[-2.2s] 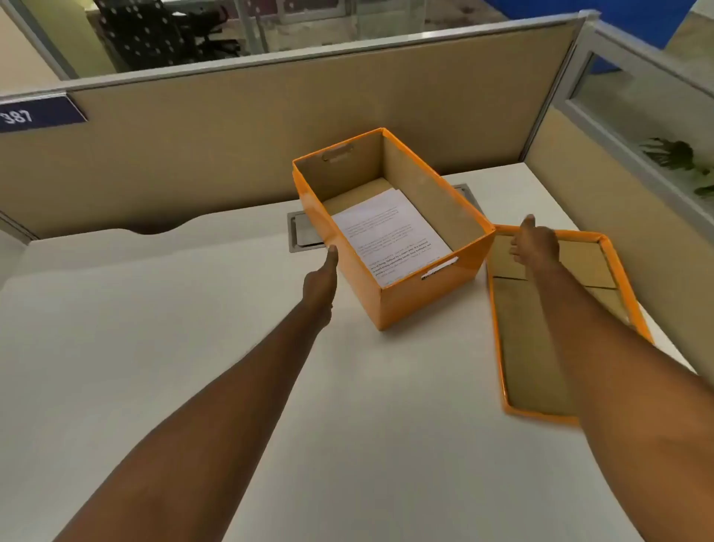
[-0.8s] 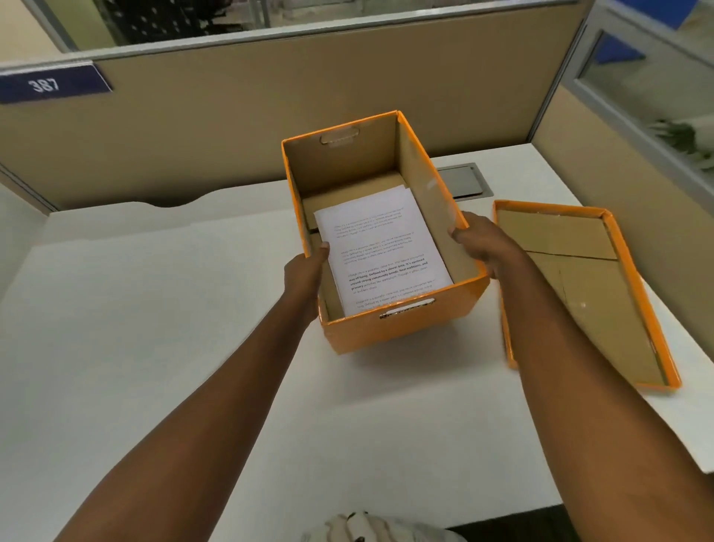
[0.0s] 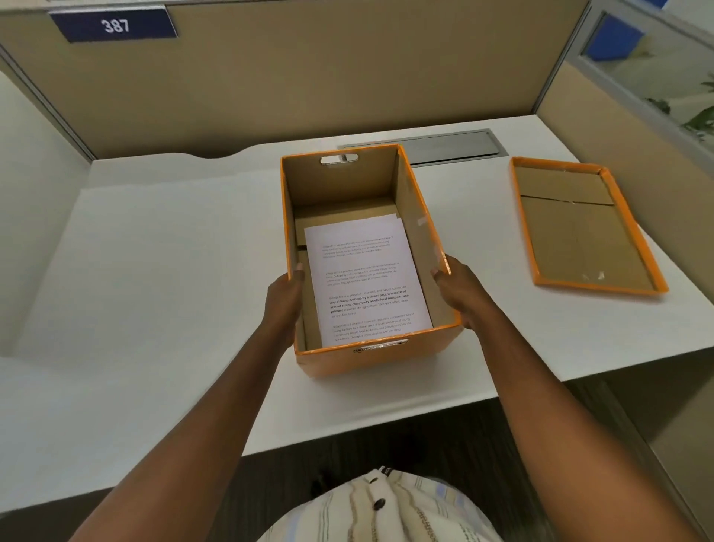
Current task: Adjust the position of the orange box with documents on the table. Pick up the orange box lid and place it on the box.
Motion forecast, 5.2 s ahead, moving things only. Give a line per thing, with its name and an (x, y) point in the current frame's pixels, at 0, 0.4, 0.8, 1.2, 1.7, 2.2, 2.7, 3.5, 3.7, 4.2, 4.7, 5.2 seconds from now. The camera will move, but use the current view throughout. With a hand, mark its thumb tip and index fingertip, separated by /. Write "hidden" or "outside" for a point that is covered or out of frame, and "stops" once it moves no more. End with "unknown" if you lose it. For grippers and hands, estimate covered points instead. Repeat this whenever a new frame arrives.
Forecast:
orange cardboard box with documents: (364, 263) (360, 275) (374, 356) stops
orange box lid: (582, 227) (582, 227) (582, 227) (582, 227) (571, 227) (574, 229) (549, 210) (507, 112) (454, 104) (339, 76) (371, 186) (369, 236)
left hand: (299, 264)/(297, 273) (301, 270)/(290, 285) (413, 238)/(398, 233) (526, 220)/(523, 234) (540, 241)/(534, 249) (546, 248)/(537, 253) (501, 212)/(494, 225) (441, 111)/(442, 145) (478, 46)/(460, 89) (380, 68)/(370, 71) (323, 170)/(320, 167) (324, 271)/(297, 252)
right hand: (435, 267)/(435, 253) (431, 271)/(428, 269) (456, 245)/(455, 273) (547, 233)/(545, 250) (628, 241)/(647, 241) (647, 260)/(654, 261) (639, 231)/(640, 229) (602, 123)/(599, 74) (519, 105)/(544, 28) (341, 153)/(389, 49) (460, 185)/(464, 209) (441, 259)/(448, 271)

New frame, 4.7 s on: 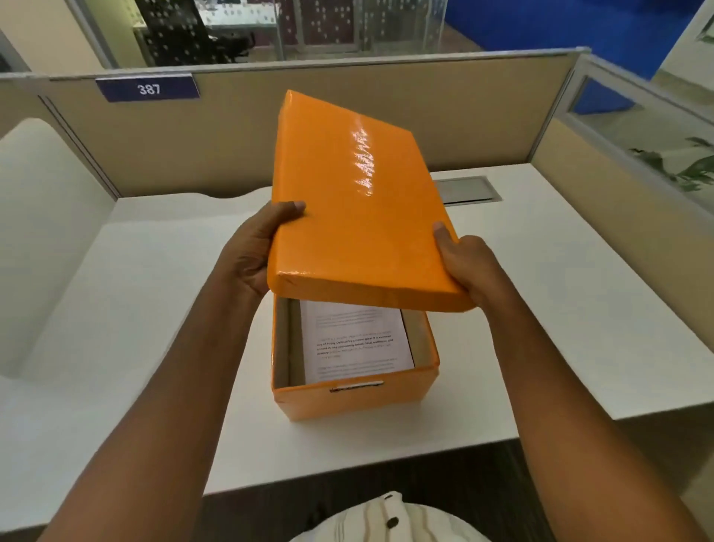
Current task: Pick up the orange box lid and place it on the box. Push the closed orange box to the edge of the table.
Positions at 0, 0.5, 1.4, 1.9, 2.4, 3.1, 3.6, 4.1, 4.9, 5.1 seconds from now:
orange cardboard box with documents: (353, 358) (353, 358) (353, 358) (353, 358) (353, 358) (353, 358) (353, 358) (353, 358) (353, 358) (368, 371)
orange box lid: (359, 212) (357, 260) (349, 281) (346, 275) (348, 275) (350, 276) (350, 279) (350, 282) (352, 269) (355, 269)
left hand: (303, 198)/(305, 194) (306, 291)/(284, 272) (294, 305)/(275, 289) (287, 295)/(280, 285) (278, 269)/(257, 259) (291, 238)/(273, 227) (296, 205)/(280, 192) (302, 208)/(279, 194) (266, 272)/(274, 270) (273, 295)/(274, 280)
right hand: (439, 215)/(448, 237) (422, 284)/(432, 297) (407, 298)/(430, 303) (408, 288)/(430, 296) (398, 261)/(427, 245) (382, 240)/(403, 221) (369, 199)/(387, 180) (367, 199)/(384, 182) (429, 249)/(424, 251) (439, 267)/(418, 261)

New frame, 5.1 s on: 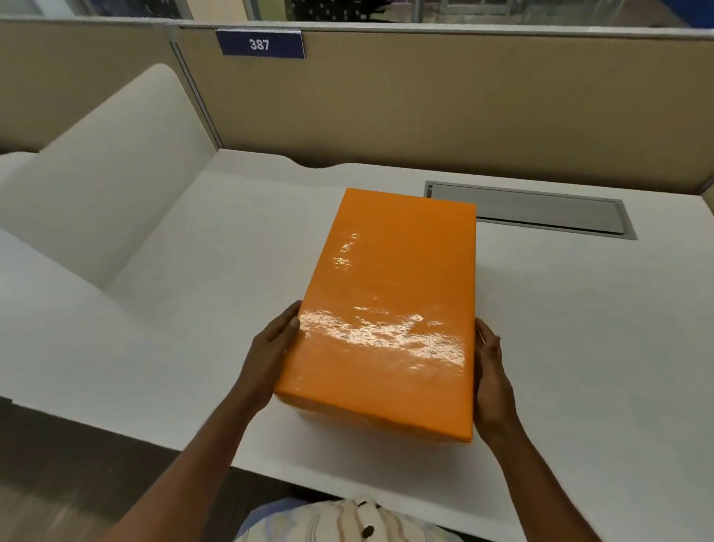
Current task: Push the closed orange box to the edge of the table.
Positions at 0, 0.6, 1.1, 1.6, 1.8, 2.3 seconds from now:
orange cardboard box with documents: (374, 427) (338, 379) (236, 272) (213, 241) (209, 237) (203, 236)
orange box lid: (393, 307) (353, 265) (233, 169) (206, 154) (208, 152) (198, 151)
left hand: (294, 315)/(302, 299) (265, 279)/(270, 261) (157, 183)/(163, 175) (140, 163)/(145, 167) (138, 155)/(144, 157) (128, 158)/(129, 162)
right hand: (492, 340)/(471, 319) (427, 303)/(431, 283) (280, 189)/(292, 184) (247, 162)/(258, 161) (247, 163)/(259, 161) (235, 166)/(249, 165)

